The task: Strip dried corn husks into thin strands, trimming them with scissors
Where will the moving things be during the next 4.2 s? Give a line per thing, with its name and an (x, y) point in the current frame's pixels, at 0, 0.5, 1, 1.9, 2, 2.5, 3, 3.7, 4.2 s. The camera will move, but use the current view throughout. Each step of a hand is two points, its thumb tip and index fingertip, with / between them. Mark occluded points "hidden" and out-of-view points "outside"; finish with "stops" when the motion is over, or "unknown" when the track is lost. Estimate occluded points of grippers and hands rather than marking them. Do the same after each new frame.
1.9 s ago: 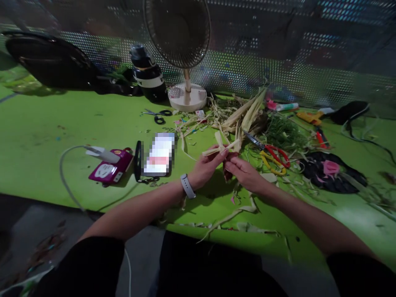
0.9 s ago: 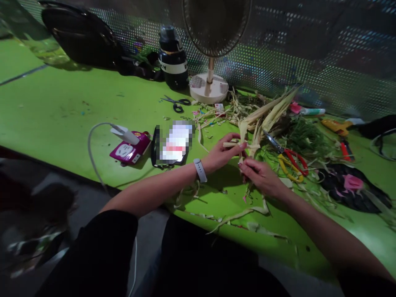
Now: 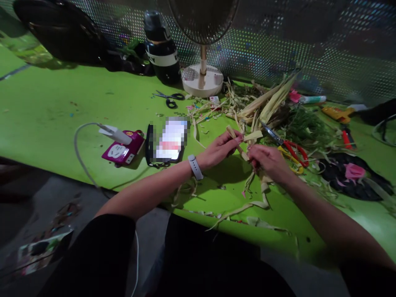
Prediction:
small woven corn husk piece: (243, 144) (252, 150) (255, 154) (252, 168) (251, 170) (253, 153) (246, 145) stops
left hand: (248, 139)/(245, 142) (252, 151)/(254, 152) (254, 155)/(255, 161) (258, 172)/(250, 178) (258, 174)/(253, 180) (253, 150)/(256, 150) (247, 142)/(245, 147) (246, 139)/(243, 145) (246, 136)/(250, 141)
right hand: (247, 149)/(251, 163) (257, 147)/(260, 156) (258, 145)/(266, 156) (248, 153)/(252, 170) (248, 151)/(255, 168) (270, 132)/(265, 156) (246, 153)/(252, 166) (242, 156)/(252, 168) (254, 142)/(251, 159)

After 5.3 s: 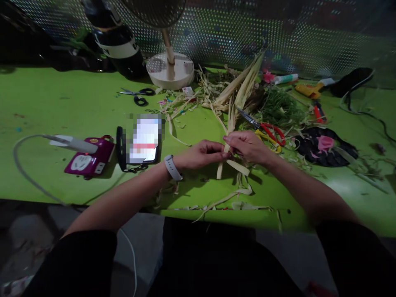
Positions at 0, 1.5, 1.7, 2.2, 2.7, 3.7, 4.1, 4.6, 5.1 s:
small woven corn husk piece: (227, 155) (215, 133) (215, 133) (222, 142) (225, 151) (213, 128) (212, 132) (216, 137) (220, 133)
left hand: (232, 159)/(234, 162) (218, 132)/(215, 130) (217, 133)/(218, 133) (223, 143)/(222, 148) (230, 150)/(222, 161) (207, 118)/(207, 120) (214, 131)/(213, 126) (216, 136)/(212, 124) (220, 136)/(220, 130)
right hand: (221, 140)/(231, 154) (216, 145)/(219, 151) (216, 145)/(221, 152) (228, 129)/(234, 148) (226, 129)/(235, 145) (223, 137)/(228, 129) (222, 144)/(217, 142) (220, 141)/(220, 144) (222, 138)/(226, 137)

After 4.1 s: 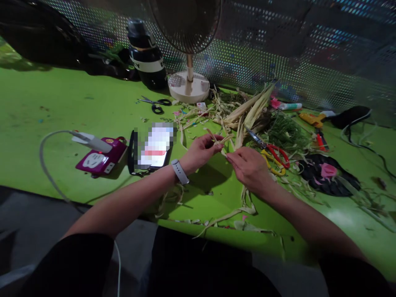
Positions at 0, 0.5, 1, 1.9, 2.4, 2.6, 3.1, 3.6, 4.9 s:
small woven corn husk piece: (223, 147) (226, 152) (231, 149) (226, 153) (226, 150) (228, 148) stops
left hand: (225, 146)/(224, 141) (226, 152)/(223, 139) (232, 152)/(231, 146) (227, 157)/(222, 155) (229, 154)/(226, 150) (227, 149)/(225, 145) (229, 150)/(227, 144) (228, 151)/(228, 141) (228, 151)/(224, 140)
right hand: (231, 160)/(226, 157) (230, 156)/(229, 159) (232, 154)/(235, 154) (229, 158)/(226, 156) (230, 156)/(229, 156) (232, 156)/(227, 155) (237, 158)/(229, 157) (237, 157)/(230, 156) (236, 155)/(231, 153)

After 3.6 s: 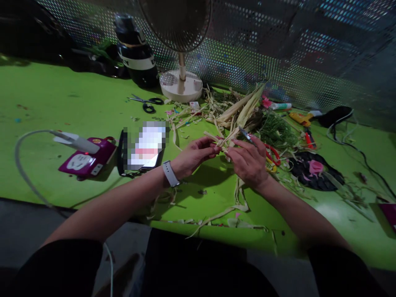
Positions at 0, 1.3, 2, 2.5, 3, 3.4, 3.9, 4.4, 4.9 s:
small woven corn husk piece: (223, 145) (221, 146) (220, 146) (222, 147) (225, 150) (221, 148) (219, 147) (221, 149) (226, 155)
left hand: (220, 150)/(221, 141) (221, 150)/(216, 139) (221, 148)/(217, 140) (224, 151)/(222, 152) (224, 152)/(226, 148) (222, 148)/(221, 142) (219, 145)/(217, 141) (223, 152)/(222, 147) (226, 155)/(229, 153)

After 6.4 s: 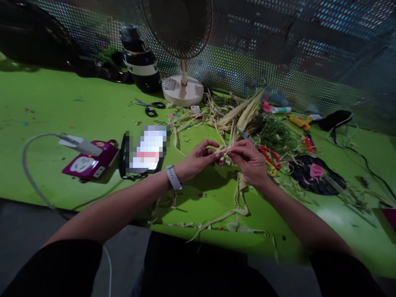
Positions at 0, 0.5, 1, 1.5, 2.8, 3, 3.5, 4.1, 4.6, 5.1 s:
right hand: (229, 154)/(227, 152) (225, 154)/(227, 153) (228, 153)/(234, 147) (228, 158)/(230, 149) (229, 155)/(224, 151) (228, 155)/(225, 153) (228, 152)/(226, 148) (227, 152)/(227, 148) (227, 151)/(220, 148) (227, 154)/(219, 152)

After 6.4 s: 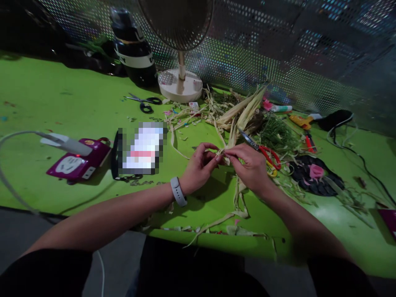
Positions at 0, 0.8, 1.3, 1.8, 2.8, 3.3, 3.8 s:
small woven corn husk piece: (222, 155) (227, 162) (222, 152) (221, 157) (223, 165) (221, 152) (223, 154)
left hand: (225, 158)/(216, 151) (230, 171)/(226, 165) (220, 151)/(219, 149) (221, 151)/(219, 153) (228, 170)/(225, 164) (219, 148)/(221, 143) (225, 157)/(225, 152)
right hand: (229, 155)/(222, 155) (228, 163)/(231, 152) (227, 156)/(226, 151) (224, 158)/(226, 159) (225, 169)/(228, 166) (228, 159)/(222, 152) (231, 159)/(223, 154)

